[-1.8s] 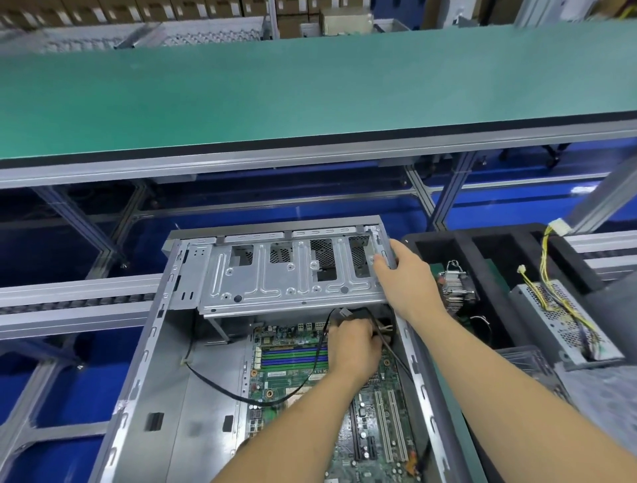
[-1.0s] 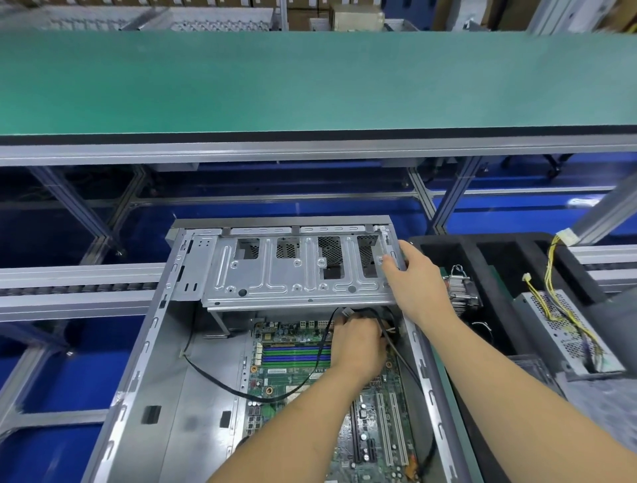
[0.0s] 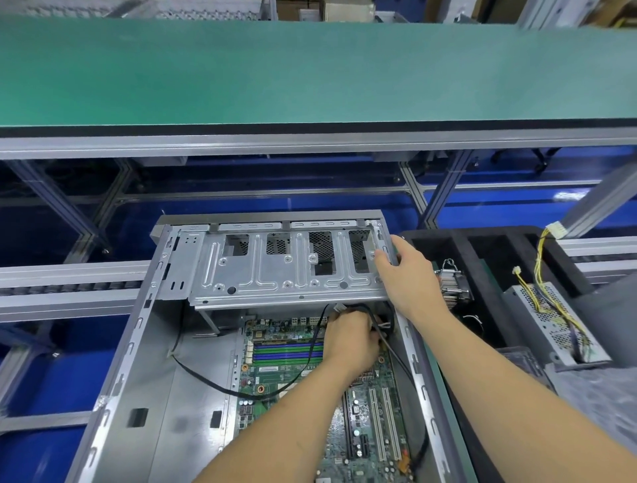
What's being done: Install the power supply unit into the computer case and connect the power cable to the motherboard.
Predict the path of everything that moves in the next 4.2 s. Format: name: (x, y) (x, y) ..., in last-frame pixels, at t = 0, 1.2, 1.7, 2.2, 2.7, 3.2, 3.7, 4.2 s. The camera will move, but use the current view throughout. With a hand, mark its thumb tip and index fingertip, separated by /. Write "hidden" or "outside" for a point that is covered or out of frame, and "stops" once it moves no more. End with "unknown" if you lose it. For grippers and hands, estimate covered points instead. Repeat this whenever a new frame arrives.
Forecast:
left hand: (374, 330)/(371, 335) (373, 329)/(372, 332) (372, 330)/(370, 324) (368, 331)/(369, 328) (372, 329)/(369, 325) (372, 338)/(367, 338) (246, 343)/(250, 336) (259, 341)/(263, 320)
right hand: (379, 249)/(373, 245) (380, 250)/(373, 246) (380, 250)/(373, 247) (378, 249)/(372, 243) (379, 249)/(374, 247) (378, 249)/(373, 245) (366, 274)/(363, 266) (307, 364)/(305, 328)

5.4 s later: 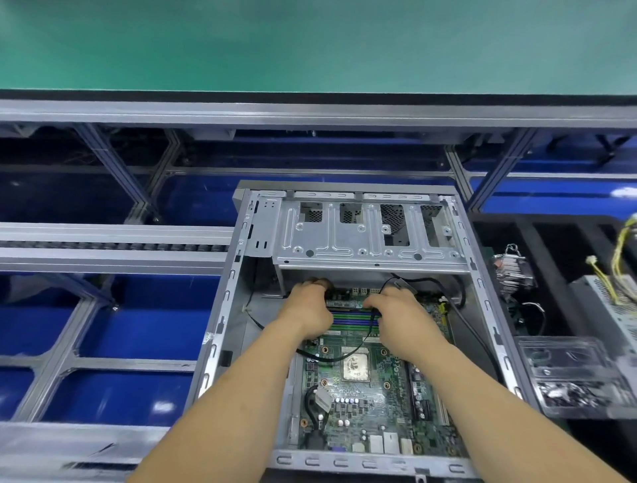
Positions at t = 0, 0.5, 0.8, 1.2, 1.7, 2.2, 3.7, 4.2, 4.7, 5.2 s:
thick black cable with connector: (479, 341) (479, 341) (479, 341) (479, 341) (479, 341) (467, 338) (359, 362) (348, 306) (379, 319) (404, 345)
left hand: (314, 314)/(327, 283) (326, 310)/(326, 280) (317, 314)/(330, 282) (326, 311)/(326, 280) (359, 301)/(352, 308) (443, 307)/(442, 317) (308, 279)/(330, 300) (393, 324)/(399, 310) (435, 367)/(431, 351) (479, 406)/(479, 401)
right hand: (390, 322)/(364, 301) (386, 319)/(369, 299) (393, 316)/(370, 300) (393, 317)/(366, 300) (379, 296)/(379, 300) (473, 264)/(459, 244) (376, 379)/(369, 379) (392, 307)/(392, 315) (454, 242)/(449, 252) (458, 243)/(452, 248)

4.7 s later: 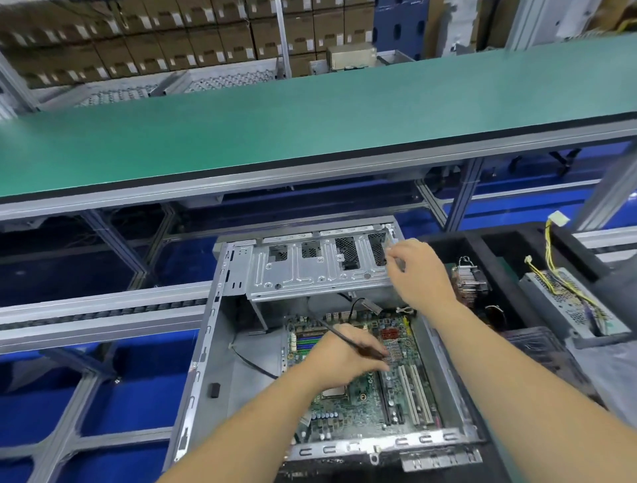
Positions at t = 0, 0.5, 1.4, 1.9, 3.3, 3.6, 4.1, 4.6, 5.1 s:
thick black cable with connector: (338, 334) (370, 358) (366, 373) (371, 375) (371, 378) (368, 379) (368, 379) (371, 372) (374, 371)
left hand: (392, 369)/(390, 356) (441, 401)/(441, 397) (437, 412)/(436, 410) (439, 419)/(441, 415) (441, 422)/(432, 413) (442, 425)/(438, 418) (442, 423)/(438, 416) (435, 416)/(435, 414) (440, 417)/(440, 413)

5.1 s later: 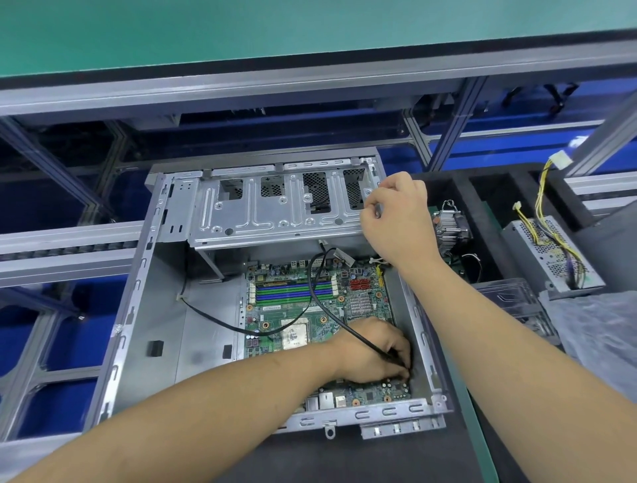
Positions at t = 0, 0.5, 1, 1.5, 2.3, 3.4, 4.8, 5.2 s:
left hand: (406, 370)/(405, 365) (399, 370)/(401, 368) (402, 371)/(402, 367) (404, 372)/(403, 369) (406, 373)/(395, 371) (399, 380)/(398, 371) (404, 375)/(397, 366) (379, 370)/(395, 347)

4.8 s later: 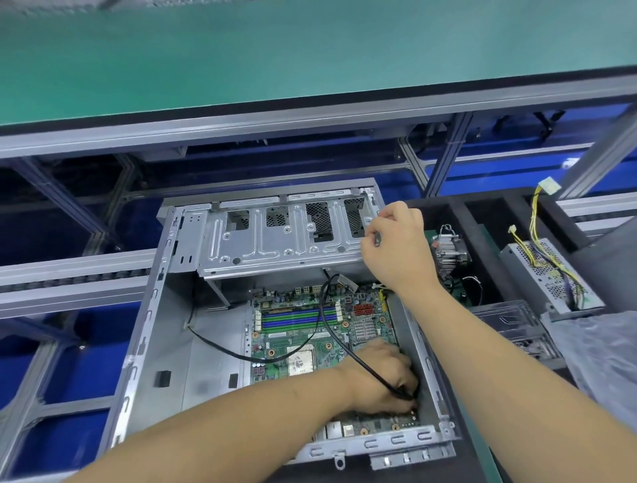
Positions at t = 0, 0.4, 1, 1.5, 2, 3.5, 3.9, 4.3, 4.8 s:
thick black cable with connector: (342, 346) (350, 342) (363, 354) (359, 341) (353, 342) (339, 357) (342, 355) (346, 354) (352, 351)
left hand: (410, 403)/(402, 393) (384, 398)/(400, 373) (375, 390)/(371, 378) (413, 403)/(406, 392) (411, 400)/(412, 392) (396, 415)/(382, 390) (390, 423)/(380, 402) (412, 397)/(392, 388) (411, 396)/(399, 388)

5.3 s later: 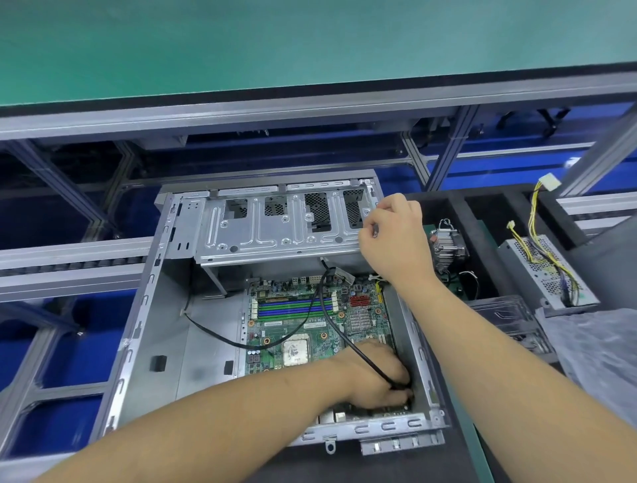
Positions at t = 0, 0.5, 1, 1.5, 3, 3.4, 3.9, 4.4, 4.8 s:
thick black cable with connector: (347, 342) (349, 340) (351, 340) (367, 337) (337, 335) (336, 336) (336, 333) (338, 339) (343, 338)
left hand: (407, 387)/(388, 383) (405, 388)/(389, 387) (406, 391)/(389, 391) (410, 391)/(394, 403) (381, 387)/(389, 380) (380, 383)/(389, 377) (383, 382)/(389, 378) (395, 380)/(400, 379) (396, 385)/(399, 385)

